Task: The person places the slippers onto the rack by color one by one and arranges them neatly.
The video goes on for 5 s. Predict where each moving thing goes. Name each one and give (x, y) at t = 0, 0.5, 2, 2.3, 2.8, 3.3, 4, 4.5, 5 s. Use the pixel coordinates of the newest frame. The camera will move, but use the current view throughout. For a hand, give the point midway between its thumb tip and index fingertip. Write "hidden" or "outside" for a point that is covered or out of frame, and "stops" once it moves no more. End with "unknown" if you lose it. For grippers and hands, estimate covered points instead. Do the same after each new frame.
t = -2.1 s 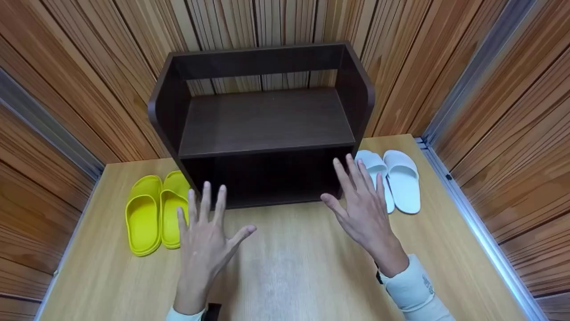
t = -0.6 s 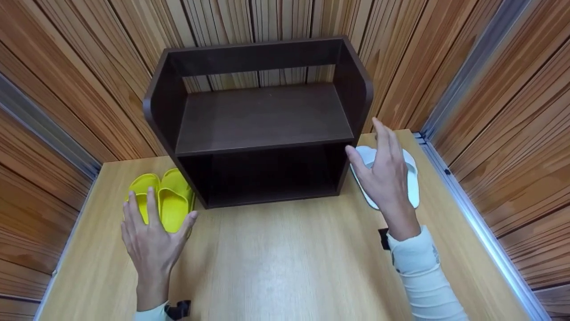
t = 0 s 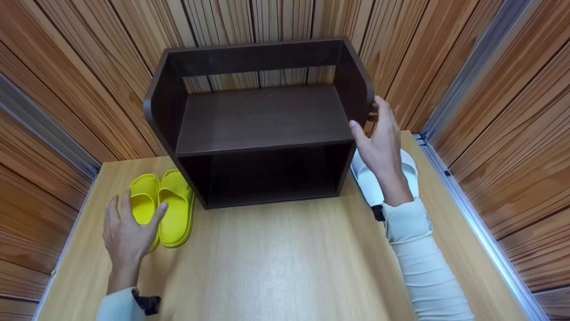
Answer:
yellow slipper: (144, 209) (144, 209) (145, 207) (144, 208) (142, 207) (137, 204) (137, 199) (133, 192) (121, 188)
left hand: (150, 197) (146, 191) (146, 197) (145, 197) (140, 195) (136, 190) (134, 188) (129, 185) (115, 190)

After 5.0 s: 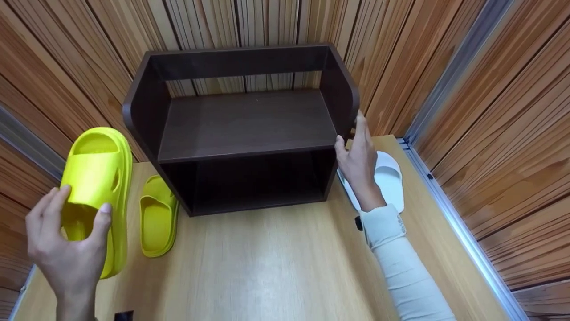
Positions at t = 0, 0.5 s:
yellow slipper: (96, 198) (112, 185)
left hand: (91, 199) (106, 186)

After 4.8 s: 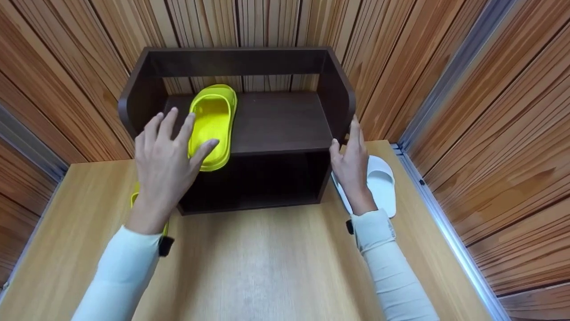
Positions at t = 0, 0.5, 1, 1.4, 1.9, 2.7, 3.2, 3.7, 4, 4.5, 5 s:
yellow slipper: (137, 200) (137, 200) (137, 200) (137, 200) (137, 200) (159, 208) (159, 206) (156, 211) (155, 210) (147, 203) (132, 198)
left hand: (208, 129) (175, 151) (140, 171) (129, 181) (137, 192) (146, 193) (143, 197) (139, 201) (138, 200) (127, 194) (112, 190)

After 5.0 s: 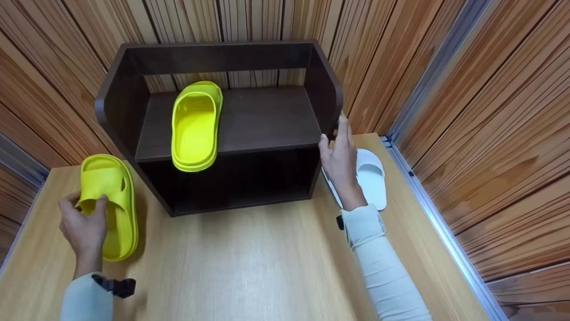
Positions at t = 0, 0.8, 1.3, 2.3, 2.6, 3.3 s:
yellow slipper: (110, 206) (90, 200) (87, 193) (124, 178) (136, 169) (176, 149)
left hand: (95, 194) (71, 194) (65, 188) (106, 178) (118, 168) (159, 139)

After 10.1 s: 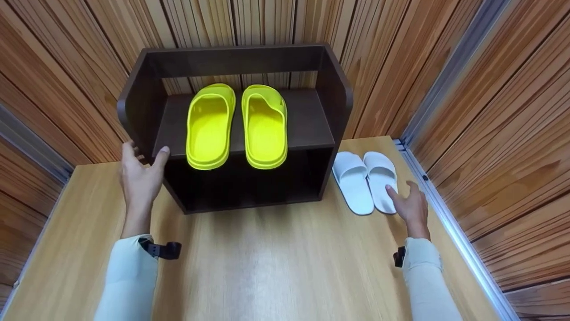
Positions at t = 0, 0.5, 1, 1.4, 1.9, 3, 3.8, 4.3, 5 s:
white slipper: (382, 182) (381, 181) (381, 180) (384, 180) (386, 180) (377, 172) (371, 189) (352, 192) (328, 190)
right hand: (402, 183) (399, 201) (401, 205) (402, 205) (409, 202) (415, 194) (422, 212) (402, 215) (374, 215)

